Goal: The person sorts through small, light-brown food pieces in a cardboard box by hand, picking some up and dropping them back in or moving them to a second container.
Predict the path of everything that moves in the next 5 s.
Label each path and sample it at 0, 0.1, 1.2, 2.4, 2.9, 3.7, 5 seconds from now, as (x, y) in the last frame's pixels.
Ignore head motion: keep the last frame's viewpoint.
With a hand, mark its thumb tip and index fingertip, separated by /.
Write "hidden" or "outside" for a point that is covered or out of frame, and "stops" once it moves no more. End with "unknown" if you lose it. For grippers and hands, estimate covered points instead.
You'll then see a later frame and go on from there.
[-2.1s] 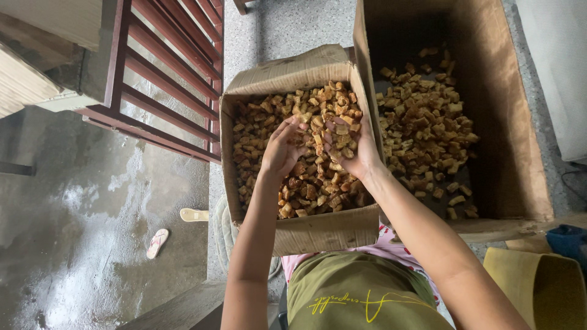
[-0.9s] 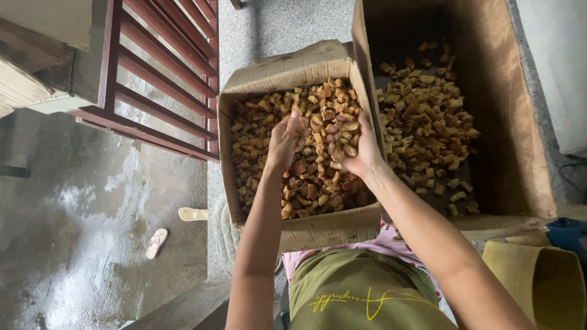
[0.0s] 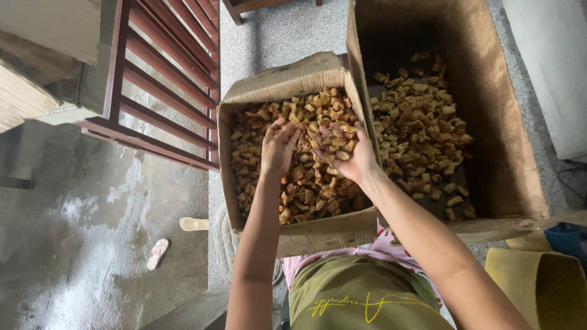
left hand: (286, 129)/(285, 120) (280, 124)/(283, 120) (320, 136)/(326, 126) (353, 156)/(334, 124) (331, 174)/(322, 152) (313, 126)/(316, 122) (306, 121)/(312, 122)
right hand: (358, 124)/(332, 124) (358, 125)/(332, 123) (358, 126)/(327, 125) (396, 109)/(394, 111) (351, 121)/(346, 126) (349, 116)/(327, 123) (350, 119)/(329, 130)

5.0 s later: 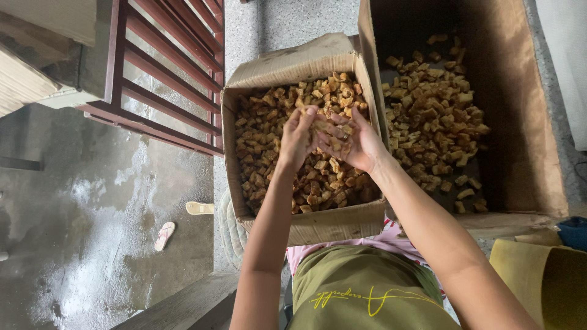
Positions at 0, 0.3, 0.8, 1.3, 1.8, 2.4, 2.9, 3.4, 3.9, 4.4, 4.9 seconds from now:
handful of light-brown food pieces: (338, 136) (339, 136) (346, 130) (345, 132) (338, 133) (344, 134) (339, 131) (341, 134) (341, 132) (346, 132) (354, 128)
left hand: (309, 109)/(315, 110) (300, 112)/(320, 111) (263, 115)/(296, 107) (271, 120)/(292, 111) (317, 119)/(322, 120) (302, 111)/(307, 114) (305, 118)/(308, 103) (309, 114)/(306, 102) (324, 121)/(323, 103) (336, 125)/(338, 109) (305, 119)/(303, 104)
right hand: (355, 107)/(333, 119) (358, 105)/(333, 114) (366, 101)/(340, 107) (362, 103)/(340, 111) (359, 105)/(329, 114) (361, 108)/(334, 108) (359, 104)/(332, 108) (355, 111)/(333, 112) (357, 104)/(332, 113) (353, 114)/(334, 115) (370, 104)/(344, 113)

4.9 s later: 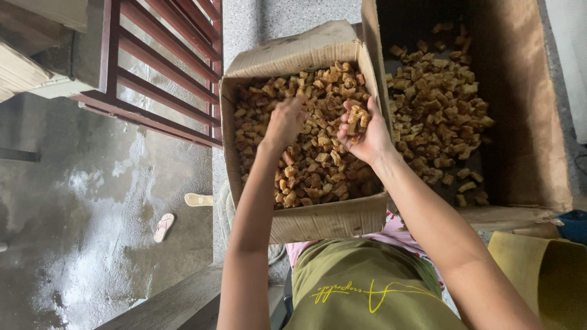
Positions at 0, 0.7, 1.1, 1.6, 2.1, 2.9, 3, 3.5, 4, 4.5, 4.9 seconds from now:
handful of light-brown food pieces: (357, 121) (349, 121) (421, 97) hidden hidden hidden hidden hidden hidden hidden hidden
left hand: (306, 112)/(304, 96) (324, 111)/(325, 95) (309, 116)/(309, 106) (311, 128)/(282, 106) (313, 139)/(289, 118) (337, 120)/(337, 109) (320, 106)/(323, 105) (303, 109)/(314, 109) (294, 102)/(309, 113) (316, 113)/(325, 112) (308, 116)/(318, 106)
right hand: (373, 97)/(347, 106) (367, 98)/(341, 107) (442, 63)/(419, 84) (435, 98)/(455, 77) (328, 113)/(326, 111) (354, 102)/(332, 113) (356, 99)/(335, 111) (361, 105)/(334, 112) (355, 103)/(332, 110) (354, 102)/(328, 111) (357, 101)/(333, 109)

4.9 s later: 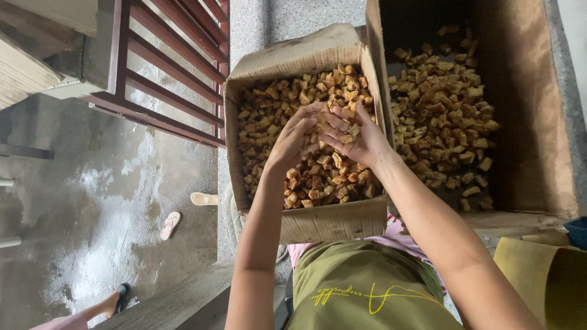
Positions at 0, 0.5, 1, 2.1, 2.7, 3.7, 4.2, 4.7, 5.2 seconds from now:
handful of light-brown food pieces: (345, 128) (347, 130) (348, 129) (347, 124) (353, 129) (364, 119) hidden hidden hidden
left hand: (311, 118)/(321, 108) (330, 120)/(338, 108) (289, 119)/(298, 110) (285, 124)/(285, 108) (351, 133)/(354, 115) (288, 114)/(287, 107) (298, 130)/(283, 118) (309, 187)/(288, 152) (310, 172)/(300, 151)
right hand: (360, 103)/(336, 111) (357, 108)/(335, 117) (358, 104)/(338, 109) (361, 99)/(339, 106) (371, 95)/(336, 103) (375, 87)/(357, 104) (479, 81)/(480, 78) (342, 104)/(341, 107) (339, 112)/(340, 115)

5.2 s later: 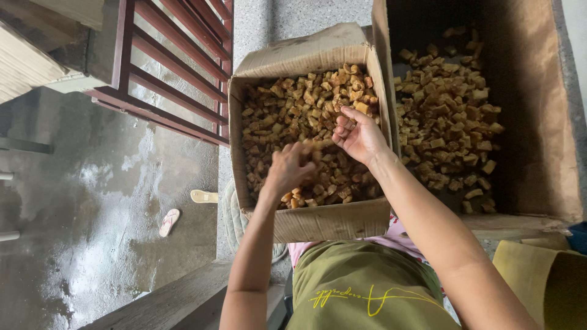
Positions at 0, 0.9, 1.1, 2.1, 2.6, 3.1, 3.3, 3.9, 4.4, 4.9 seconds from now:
left hand: (313, 168)/(304, 147) (296, 89)/(311, 90) (299, 98)/(308, 105) (300, 104)/(311, 88) (304, 97)/(328, 98) (302, 99)/(310, 93) (332, 105)/(329, 92) (303, 115)/(305, 89) (348, 115)/(339, 82) (290, 107)/(282, 95)
right hand: (345, 108)/(345, 111) (366, 98)/(343, 99) (355, 105)/(341, 102) (356, 102)/(343, 102) (368, 98)/(342, 105) (375, 94)/(341, 99) (376, 93)/(341, 101) (376, 95)/(350, 98) (375, 93)/(338, 102) (368, 99)/(341, 101)

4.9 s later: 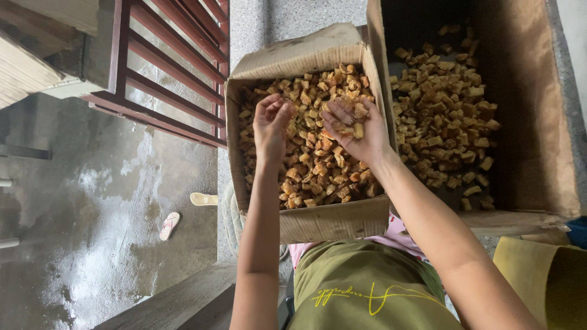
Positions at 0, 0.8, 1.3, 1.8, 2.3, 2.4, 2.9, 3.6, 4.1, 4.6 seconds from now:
left hand: (287, 109)/(278, 97) (343, 153)/(329, 129) (285, 130)/(289, 119) (343, 100)/(339, 96) (279, 108)/(295, 99) (288, 106)/(300, 99) (323, 103)/(329, 93) (325, 109)/(324, 96) (290, 114)/(299, 104) (302, 111)/(308, 103)
right hand: (364, 100)/(338, 102) (363, 99)/(352, 101) (375, 92)/(349, 96) (370, 96)/(338, 103) (371, 93)/(338, 97) (369, 95)/(337, 99) (364, 97)/(335, 105) stops

